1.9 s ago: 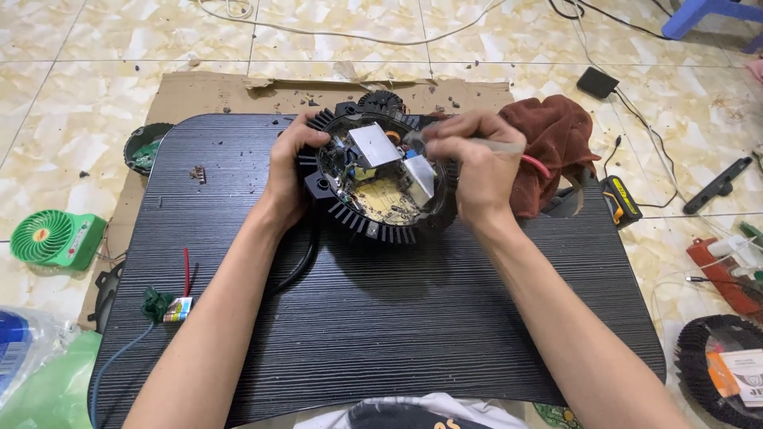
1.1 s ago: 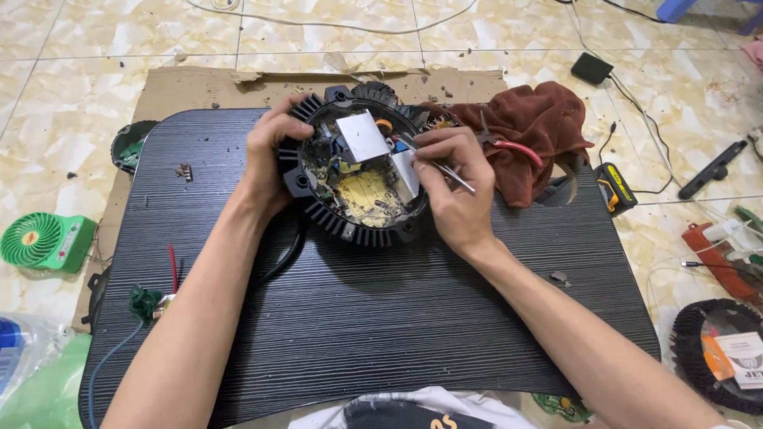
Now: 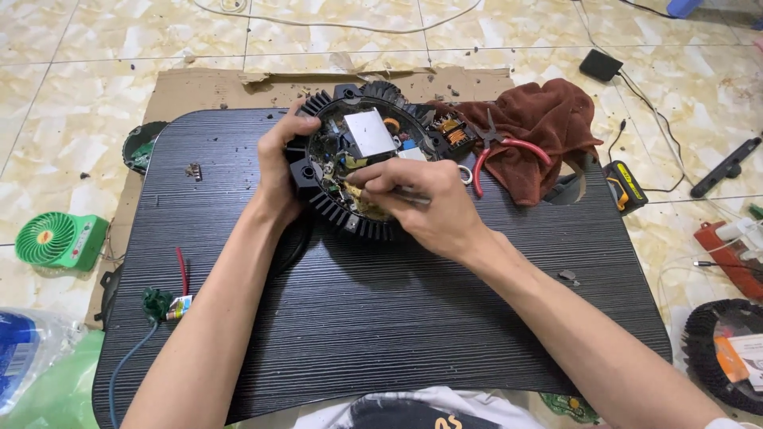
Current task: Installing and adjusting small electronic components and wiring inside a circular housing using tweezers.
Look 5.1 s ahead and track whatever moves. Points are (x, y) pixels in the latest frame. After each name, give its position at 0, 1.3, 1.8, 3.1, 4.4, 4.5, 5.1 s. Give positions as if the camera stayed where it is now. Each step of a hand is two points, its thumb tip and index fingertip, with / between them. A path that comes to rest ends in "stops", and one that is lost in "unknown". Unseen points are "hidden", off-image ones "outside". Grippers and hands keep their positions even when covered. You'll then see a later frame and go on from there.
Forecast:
metal tweezers: (391, 192) (369, 211) (369, 212) (382, 208) (375, 216) (375, 216) (408, 212)
left hand: (310, 122)/(309, 100) (314, 132)/(319, 100) (316, 130)/(324, 111) (315, 133)/(310, 106) (318, 136)/(331, 121) (318, 136)/(333, 125) (312, 137)/(310, 109)
right hand: (365, 196)/(366, 194) (346, 197)/(362, 219) (349, 198)/(365, 222) (360, 197)/(372, 216) (355, 202)/(366, 224) (354, 202)/(367, 225) (377, 190)/(398, 217)

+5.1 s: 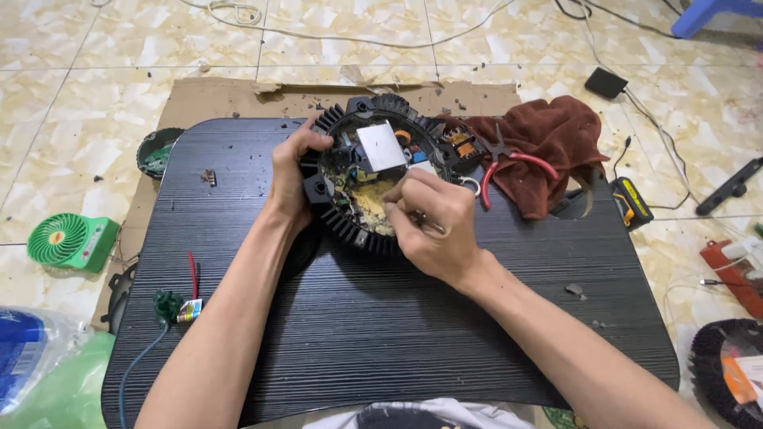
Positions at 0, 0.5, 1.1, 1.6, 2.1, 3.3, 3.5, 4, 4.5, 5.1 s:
round black finned housing with circuit board and cable: (378, 174) (379, 175) (378, 174) (378, 174) (377, 172) (364, 171) (360, 167) (363, 166) (367, 166) (348, 156)
metal tweezers: (417, 217) (386, 216) (386, 225) (419, 224) (422, 204) (415, 202) (414, 205) (421, 202) (469, 143) (442, 177)
small dark gray fragment: hidden hidden hidden hidden (371, 195) (371, 195) (371, 195) (373, 193) (446, 112) hidden
left hand: (324, 141)/(321, 115) (328, 139)/(323, 113) (328, 138)/(319, 113) (324, 140)/(320, 115) (321, 138)/(321, 113) (300, 140)/(315, 109) (301, 142)/(311, 109) (302, 139)/(308, 108) (305, 142)/(307, 108) (290, 135)/(299, 101)
right hand: (387, 195)/(407, 222) (365, 205)/(378, 223) (369, 207)/(381, 229) (400, 200)/(412, 227) (398, 195)/(414, 205) (395, 196)/(404, 191) (392, 199)/(397, 192) (395, 191)/(401, 186) (456, 125)/(464, 126) (415, 182)/(436, 173)

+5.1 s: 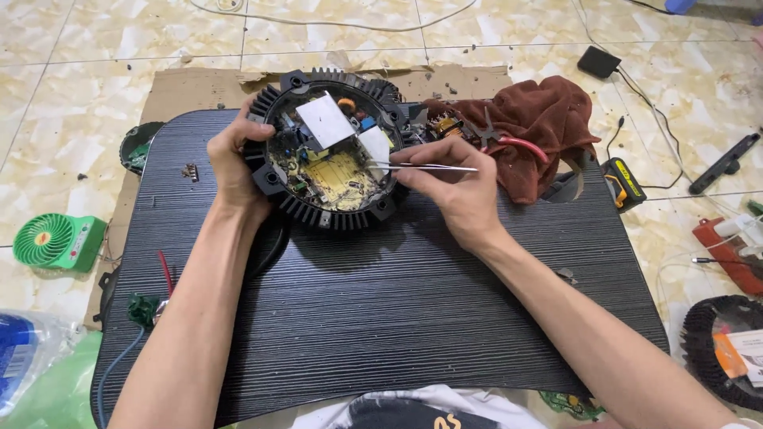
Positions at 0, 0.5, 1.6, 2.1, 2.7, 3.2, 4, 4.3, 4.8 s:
round black finned housing with circuit board and cable: (328, 149) (331, 150) (340, 139) stops
metal tweezers: (422, 167) (436, 144) (433, 145) (434, 154) (421, 162) (415, 169) (410, 207) (411, 211) (419, 176)
left hand: (264, 130)/(274, 93) (279, 119)/(288, 100) (306, 143)/(292, 105) (318, 143)/(292, 133) (309, 146)/(290, 131) (313, 141)/(254, 108) (308, 155)/(256, 102) (324, 154)/(256, 102) (352, 179)/(249, 93)
right hand: (395, 174)/(417, 163) (409, 141)/(422, 134) (431, 122)/(427, 136) (429, 134)/(425, 146) (404, 167)/(408, 156) (403, 176)/(405, 168) (392, 205)/(382, 202) (392, 206)/(378, 204) (394, 185)/(386, 179)

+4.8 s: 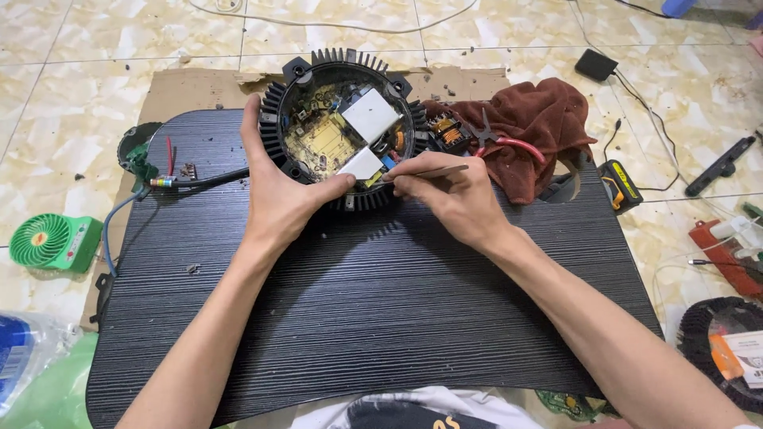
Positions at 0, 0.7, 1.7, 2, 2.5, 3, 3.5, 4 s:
metal tweezers: (422, 174) (413, 192) (410, 219) (410, 196) (414, 182) (415, 185) (408, 196) (408, 196)
left hand: (355, 177)/(253, 90) (310, 116)/(286, 108) (302, 142)/(270, 153) (300, 156)/(274, 166) (323, 150)/(271, 155) (284, 122)/(277, 132) (293, 131)/(264, 106) (291, 132)/(265, 106)
right hand: (396, 183)/(389, 177) (385, 193)/(380, 185) (416, 208)/(380, 216) (410, 210)/(387, 176) (404, 187)/(398, 188) (409, 178)/(404, 189) (403, 198)/(402, 203) (405, 197)/(405, 206)

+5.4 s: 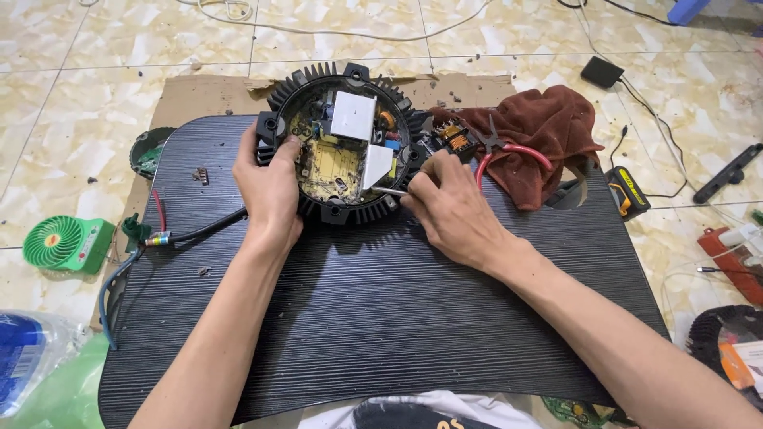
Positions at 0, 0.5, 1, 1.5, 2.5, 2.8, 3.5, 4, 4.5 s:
metal tweezers: (412, 195) (413, 197) (412, 201) (411, 197) (419, 192) (417, 191) (410, 203) (411, 198) (427, 185)
left hand: (294, 144)/(269, 118) (294, 143)/(265, 119) (294, 147)/(262, 123) (295, 146)/(262, 122) (331, 176)/(264, 123) (332, 174)/(264, 137) (332, 173)/(263, 143) (330, 174)/(262, 141) (336, 170)/(271, 129)
right hand: (404, 193)/(416, 197) (409, 197)/(414, 206) (405, 206)/(414, 205) (400, 200)/(414, 210) (407, 187)/(424, 209) (408, 193)/(421, 203) (396, 205)/(416, 215) (402, 198)/(424, 213) (418, 189)/(439, 192)

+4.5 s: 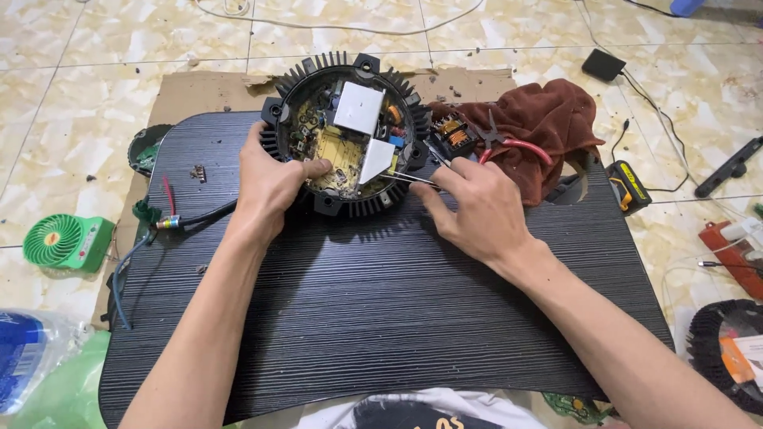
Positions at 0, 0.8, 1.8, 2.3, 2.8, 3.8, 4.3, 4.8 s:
metal tweezers: (426, 181) (430, 181) (449, 178) (444, 196) (437, 197) (437, 197) (437, 197) hidden
red-handled pliers: (498, 142) (498, 142) (498, 142) (498, 142) (497, 142) (488, 131) (444, 179) (427, 182)
left hand: (335, 167)/(269, 126) (326, 169)/(296, 126) (336, 170)/(279, 126) (329, 164)/(277, 127) (328, 164)/(276, 128) (326, 164)/(275, 129) (324, 166)/(278, 133) (322, 164)/(284, 132)
right hand: (417, 185)/(438, 188) (417, 182)/(438, 200) (451, 189)/(454, 185) (439, 185)/(436, 178) (458, 162)/(465, 152) (485, 142)/(487, 121) (433, 180)/(428, 177) (425, 185)/(423, 191)

